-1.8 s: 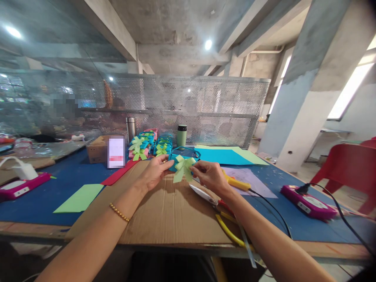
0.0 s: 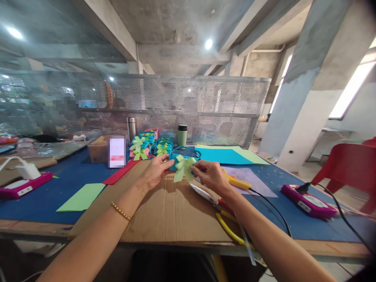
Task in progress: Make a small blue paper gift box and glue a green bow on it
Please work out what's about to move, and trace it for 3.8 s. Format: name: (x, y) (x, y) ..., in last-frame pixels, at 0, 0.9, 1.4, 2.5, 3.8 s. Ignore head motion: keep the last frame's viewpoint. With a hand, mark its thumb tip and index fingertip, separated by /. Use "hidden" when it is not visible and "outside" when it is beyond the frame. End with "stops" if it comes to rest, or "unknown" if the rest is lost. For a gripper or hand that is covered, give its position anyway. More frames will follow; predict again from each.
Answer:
right hand: (192, 167)/(194, 174) (192, 167)/(194, 175) (191, 166)/(194, 175) (194, 161)/(194, 169) (191, 168)/(186, 161)

